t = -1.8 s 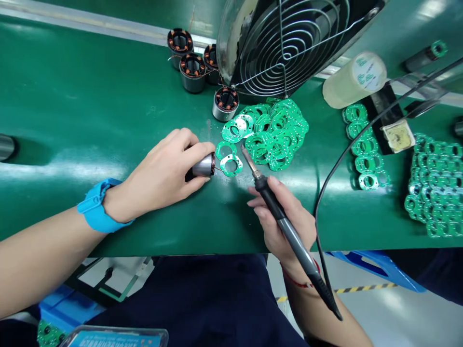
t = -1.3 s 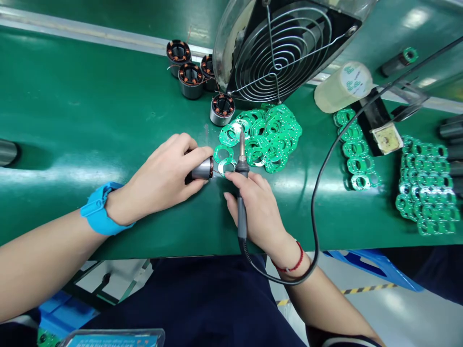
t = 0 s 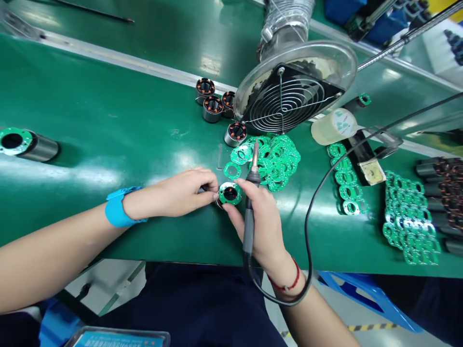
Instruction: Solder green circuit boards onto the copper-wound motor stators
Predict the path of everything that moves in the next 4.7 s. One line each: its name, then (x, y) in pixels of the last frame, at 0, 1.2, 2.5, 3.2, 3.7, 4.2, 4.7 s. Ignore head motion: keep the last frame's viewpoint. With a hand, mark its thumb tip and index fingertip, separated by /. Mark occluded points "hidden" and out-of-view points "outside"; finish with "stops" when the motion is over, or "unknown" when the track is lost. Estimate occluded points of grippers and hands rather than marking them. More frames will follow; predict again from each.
soldering iron: (250, 207) (254, 224) (243, 213) (260, 205) (254, 204) (254, 213) (274, 225)
copper-wound motor stator: (221, 196) (223, 199) (222, 196) (223, 195) (222, 194) (231, 197) (231, 196)
left hand: (215, 191)/(211, 197) (220, 185)/(217, 192) (212, 185)/(209, 189) (220, 202)/(217, 197) (218, 195)/(217, 189) (228, 188)/(226, 194) (221, 184)/(220, 194)
right hand: (225, 202)/(230, 180) (236, 208)/(226, 190) (227, 209)/(219, 183) (233, 204)/(247, 175) (230, 205)/(237, 177) (226, 211)/(234, 187) (252, 211)/(255, 187)

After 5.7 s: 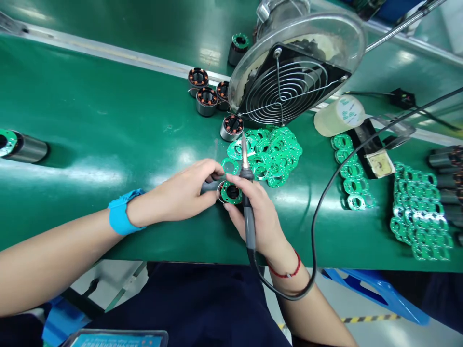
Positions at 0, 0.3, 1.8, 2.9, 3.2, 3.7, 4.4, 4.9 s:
soldering iron: (248, 204) (246, 203) (248, 210) (253, 198) (239, 196) (275, 219) (277, 226) (270, 234)
copper-wound motor stator: (218, 190) (224, 193) (223, 193) (33, 89) stops
green ring circuit board: (231, 192) (232, 194) (231, 193) outside stops
copper-wound motor stator: (231, 127) (231, 127) (231, 127) (216, 138) (201, 171) (198, 189) (206, 177) (207, 179)
green ring circuit board: (231, 166) (231, 166) (231, 166) (229, 180) (227, 182) (232, 183) stops
left hand: (215, 191)/(220, 187) (218, 183)/(219, 193) (211, 184)/(211, 191) (221, 145)/(214, 147) (202, 189)/(202, 163) (196, 196)/(205, 183) (207, 186)/(214, 170) (208, 188)/(213, 172)
right hand: (228, 201)/(226, 175) (222, 201)/(229, 174) (228, 202)/(224, 181) (238, 191)/(235, 173) (232, 189)/(221, 174) (249, 198)/(248, 174) (256, 212)/(253, 204) (249, 218)/(246, 208)

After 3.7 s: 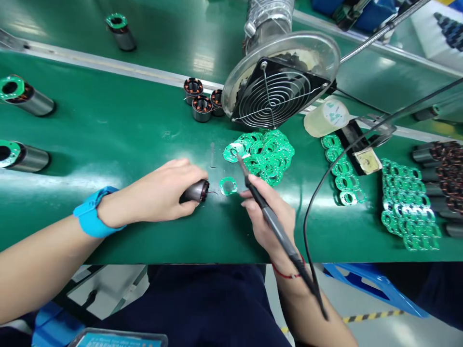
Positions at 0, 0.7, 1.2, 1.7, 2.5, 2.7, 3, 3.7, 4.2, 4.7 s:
soldering iron: (270, 216) (273, 223) (266, 230) (244, 213) (261, 192) (241, 193) (237, 199) (242, 212) (273, 214) (240, 203)
copper-wound motor stator: (196, 191) (204, 179) (205, 181) (205, 182) (212, 191) (206, 189) stops
green ring circuit board: (228, 186) (228, 186) (228, 186) (229, 183) (222, 185) (220, 185) (217, 187) stops
left hand: (195, 198)/(203, 186) (205, 188)/(211, 173) (206, 190)/(211, 174) (206, 189)/(211, 173) (214, 203)/(219, 186) (208, 197)/(212, 183) (202, 182)/(203, 188) (207, 179)/(206, 187) (204, 180)/(202, 186) (203, 181)/(202, 185)
right hand: (245, 197)/(243, 175) (252, 211)/(249, 203) (246, 217)/(243, 207) (231, 204)/(224, 188) (231, 180)/(233, 161) (220, 188)/(221, 166) (216, 197)/(212, 173) (224, 199)/(214, 180) (260, 212)/(241, 199) (221, 199)/(216, 177)

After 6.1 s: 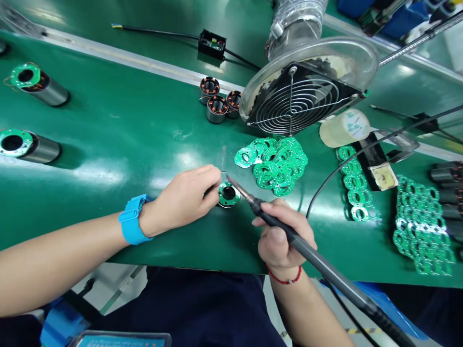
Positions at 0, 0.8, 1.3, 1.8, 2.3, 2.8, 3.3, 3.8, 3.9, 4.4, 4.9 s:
soldering iron: (289, 234) (287, 227) (288, 239) (271, 215) (251, 205) (251, 225) (289, 247) (250, 215) (249, 214) (296, 197) (251, 198)
copper-wound motor stator: (224, 196) (223, 195) (226, 195) (225, 194) (223, 191) (224, 196) (223, 197) (223, 196) (222, 196) (178, 157) (64, 103)
green ring circuit board: (229, 195) (228, 194) (231, 193) (230, 192) (235, 192) (229, 196) (231, 196) (230, 197) (228, 196) (163, 158) (48, 91)
left hand: (211, 184)/(212, 194) (212, 187)/(210, 197) (214, 183)/(213, 193) (214, 183)/(212, 193) (215, 191)/(215, 194) (219, 189)/(217, 198) (210, 185)/(210, 195) (212, 186)/(209, 197) (212, 184)/(215, 189) (184, 162)/(184, 155) (216, 129)/(218, 110)
right hand: (271, 227)/(258, 204) (266, 220)/(277, 190) (272, 232)/(254, 205) (251, 205)/(259, 175) (228, 201)/(235, 173) (232, 206)/(226, 193) (268, 236)/(252, 221) (228, 206)/(225, 182) (227, 206)/(224, 182) (279, 184)/(293, 171) (241, 195)/(236, 178)

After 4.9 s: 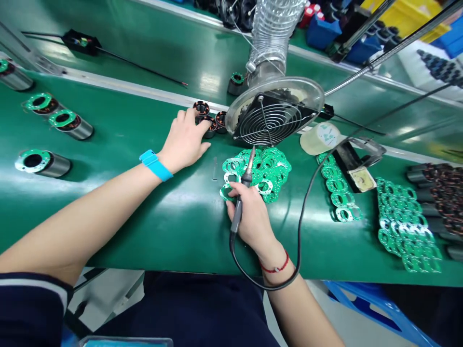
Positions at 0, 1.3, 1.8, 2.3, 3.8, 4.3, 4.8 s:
soldering iron: (240, 202) (253, 207) (276, 230) (273, 230) (240, 213) (253, 210) (242, 204)
copper-wound motor stator: (207, 125) (206, 195) (208, 192) (208, 190) (211, 192) (211, 197) (209, 200)
left hand: (208, 143)/(209, 127) (204, 202)/(210, 194) (210, 202)/(214, 186) (210, 200)/(214, 185) (213, 196)/(215, 187) (220, 205)/(215, 189) (208, 206)/(216, 191)
right hand: (232, 201)/(226, 185) (242, 199)/(235, 182) (256, 220)/(254, 216) (254, 218)/(253, 215) (231, 206)/(224, 194) (234, 205)/(239, 188) (224, 201)/(223, 182)

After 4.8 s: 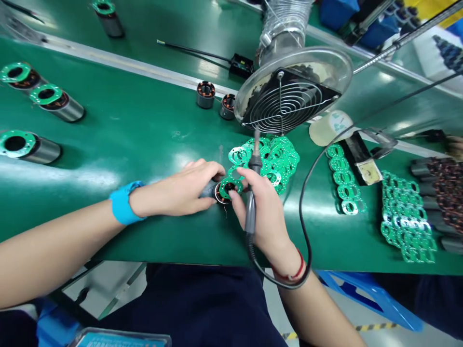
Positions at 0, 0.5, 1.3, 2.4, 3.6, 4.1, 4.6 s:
soldering iron: (252, 196) (245, 204) (250, 214) (242, 203) (290, 223) (269, 206) (255, 197)
copper-wound motor stator: (216, 191) (218, 190) (219, 192) (221, 191) (227, 191) (228, 190) (226, 186)
green ring circuit board: (231, 187) (226, 191) (223, 193) (225, 191) (231, 189) (232, 188) (236, 186)
left hand: (213, 197)/(222, 182) (207, 180)/(206, 189) (213, 182)/(212, 189) (212, 183)/(212, 186) (215, 182)/(216, 187) (217, 181)/(217, 186) (217, 189)/(216, 193)
right hand: (232, 191)/(231, 171) (227, 201)/(221, 177) (232, 202)/(226, 185) (226, 202)/(220, 176) (271, 215)/(260, 201) (250, 197)/(253, 173) (231, 196)/(239, 171)

